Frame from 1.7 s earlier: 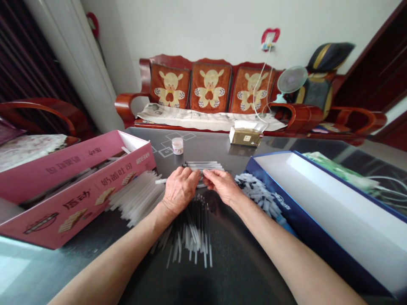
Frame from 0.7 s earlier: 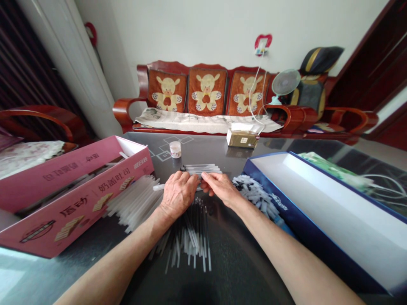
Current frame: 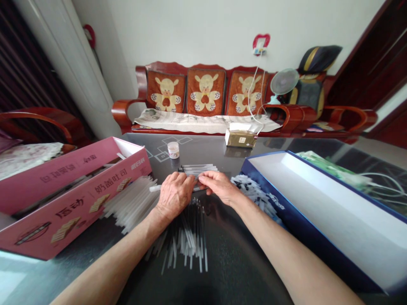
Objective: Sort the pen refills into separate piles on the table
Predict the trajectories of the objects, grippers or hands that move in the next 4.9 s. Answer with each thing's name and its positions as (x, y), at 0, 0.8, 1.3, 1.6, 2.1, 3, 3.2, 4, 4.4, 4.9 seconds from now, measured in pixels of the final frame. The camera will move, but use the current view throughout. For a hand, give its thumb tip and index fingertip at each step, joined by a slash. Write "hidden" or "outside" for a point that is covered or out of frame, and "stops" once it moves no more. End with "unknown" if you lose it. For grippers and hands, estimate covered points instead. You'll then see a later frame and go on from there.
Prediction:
translucent pen barrel: (177, 184) (178, 184) (187, 188) (186, 188) (181, 189) (184, 190) (180, 189) (165, 179) (176, 170) (200, 179)
black ink pen refill: hidden hidden hidden hidden hidden hidden hidden hidden (192, 206) (211, 217)
left hand: (195, 182)/(192, 182) (196, 184)/(194, 184) (206, 189)/(205, 191) (205, 189)/(203, 189) (202, 186)/(200, 185) (204, 191)/(207, 184) (205, 190)/(202, 186) (189, 179)/(190, 171) (185, 180)/(195, 177) (193, 175)/(191, 174)
right hand: (198, 178)/(198, 180) (200, 176)/(200, 184) (213, 186)/(210, 189) (213, 188)/(212, 186) (233, 182)/(229, 180) (209, 189)/(207, 187) (218, 184)/(216, 185) (221, 186)/(215, 181) (192, 205)/(192, 208) (218, 177)/(214, 181)

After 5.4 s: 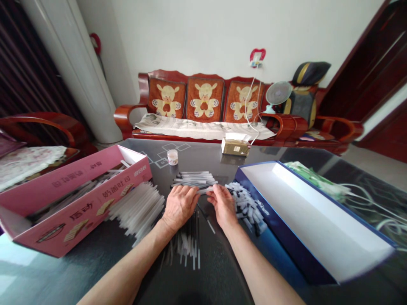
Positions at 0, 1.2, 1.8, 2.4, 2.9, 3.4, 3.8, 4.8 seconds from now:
translucent pen barrel: (196, 192) (182, 198) (180, 198) (180, 198) (149, 183) hidden hidden hidden
translucent pen barrel: (204, 192) (204, 192) (204, 192) (204, 192) (204, 192) (204, 192) (204, 192) (194, 181)
left hand: (199, 195)/(198, 191) (195, 193)/(195, 188) (193, 190)/(193, 187) (193, 191)/(193, 188) (162, 177)/(161, 180) (153, 184)/(155, 182) (203, 194)/(202, 197) (197, 185)/(194, 193)
right hand: (214, 186)/(214, 187) (236, 186)/(232, 183) (211, 207)/(206, 206) (212, 200)/(209, 196) (214, 199)/(209, 197) (217, 197)/(213, 195) (216, 196)/(213, 195) (211, 193)/(208, 193)

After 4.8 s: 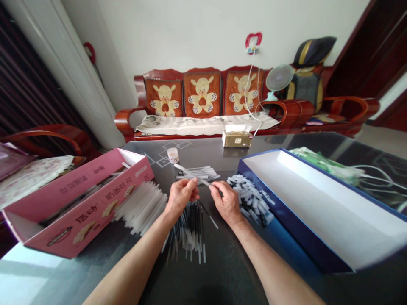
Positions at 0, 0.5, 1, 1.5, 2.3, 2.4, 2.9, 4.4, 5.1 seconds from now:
translucent pen barrel: (192, 175) (188, 186) (185, 187) (186, 187) (186, 190) (186, 189) (186, 188) (184, 188) (179, 186)
left hand: (198, 180)/(196, 189) (205, 190)/(206, 186) (204, 188)/(203, 185) (205, 188)/(203, 185) (204, 190)/(203, 188) (204, 190)/(203, 187) (204, 189)/(203, 187) (203, 189)/(201, 187) (201, 187)/(198, 188)
right hand: (213, 187)/(210, 187) (213, 187)/(210, 192) (209, 187)/(207, 183) (209, 187)/(206, 182) (209, 185)/(207, 189) (209, 187)/(207, 186) (209, 185)/(208, 185) (233, 184)/(230, 179) (220, 185)/(217, 180)

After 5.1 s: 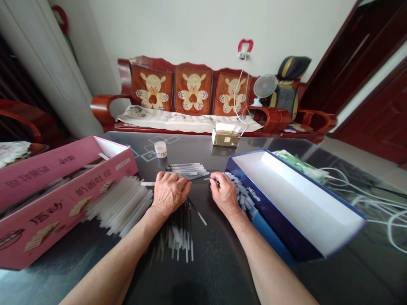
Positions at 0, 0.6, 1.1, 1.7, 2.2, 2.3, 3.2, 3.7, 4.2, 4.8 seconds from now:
translucent pen barrel: (167, 181) (157, 176) (156, 177) (179, 186) (198, 183) (200, 181) (192, 184) (189, 196) (137, 177) hidden
black ink pen refill: (201, 178) (206, 192) (206, 222) hidden hidden hidden hidden hidden hidden hidden
left hand: (191, 183)/(187, 184) (183, 177)/(181, 173) (184, 179)/(183, 176) (201, 199)/(201, 197) (208, 213)/(213, 215) (207, 207)/(214, 205) (195, 185)/(194, 188) (199, 183)/(199, 192) (146, 170)/(146, 173) (155, 178)/(157, 176)
right hand: (210, 181)/(207, 177) (205, 194)/(202, 193) (203, 211)/(201, 214) (197, 178)/(194, 188) unknown

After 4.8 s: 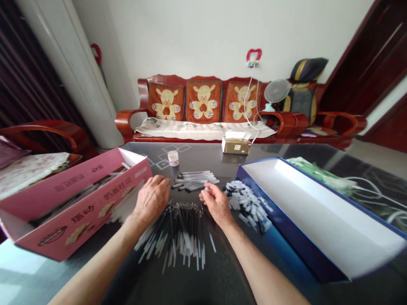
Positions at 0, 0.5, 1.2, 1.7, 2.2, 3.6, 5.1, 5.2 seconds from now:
left hand: (169, 186)/(171, 183) (190, 198)/(194, 192) (179, 189)/(183, 184) (178, 188)/(182, 183) (171, 181)/(174, 178) (192, 196)/(194, 191) (192, 196)/(190, 199) (193, 196)/(190, 199)
right hand: (204, 191)/(204, 186) (202, 201)/(199, 197) (269, 231)/(262, 220) (220, 199)/(214, 194) (202, 181)/(201, 183) (199, 190)/(197, 193) (198, 191)/(196, 194) (198, 190)/(197, 197)

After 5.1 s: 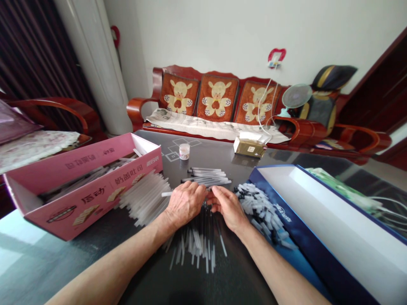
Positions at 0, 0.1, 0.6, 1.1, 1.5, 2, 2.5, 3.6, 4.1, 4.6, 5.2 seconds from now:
translucent pen barrel: (185, 192) (185, 193) (185, 193) (186, 193) (186, 193) (186, 193) (185, 194) (187, 194) (184, 191) (189, 173) (222, 198)
black ink pen refill: hidden hidden hidden hidden hidden hidden hidden (215, 196) (213, 198) (222, 238) hidden
left hand: (206, 193)/(201, 196) (206, 193)/(201, 196) (206, 194)/(202, 195) (206, 194)/(201, 196) (207, 194)/(201, 195) (207, 195)/(201, 196) (207, 195)/(203, 193) (210, 199)/(210, 193) (209, 198)/(206, 194) (202, 191)/(213, 190) (218, 215)/(229, 214)
right hand: (213, 188)/(209, 191) (212, 188)/(209, 194) (213, 187)/(210, 195) (213, 187)/(209, 196) (214, 186)/(210, 194) (213, 187)/(209, 196) (228, 196)/(224, 195) (223, 197)/(220, 202) (222, 200)/(216, 201) (222, 226)/(228, 236) (232, 176)/(229, 178)

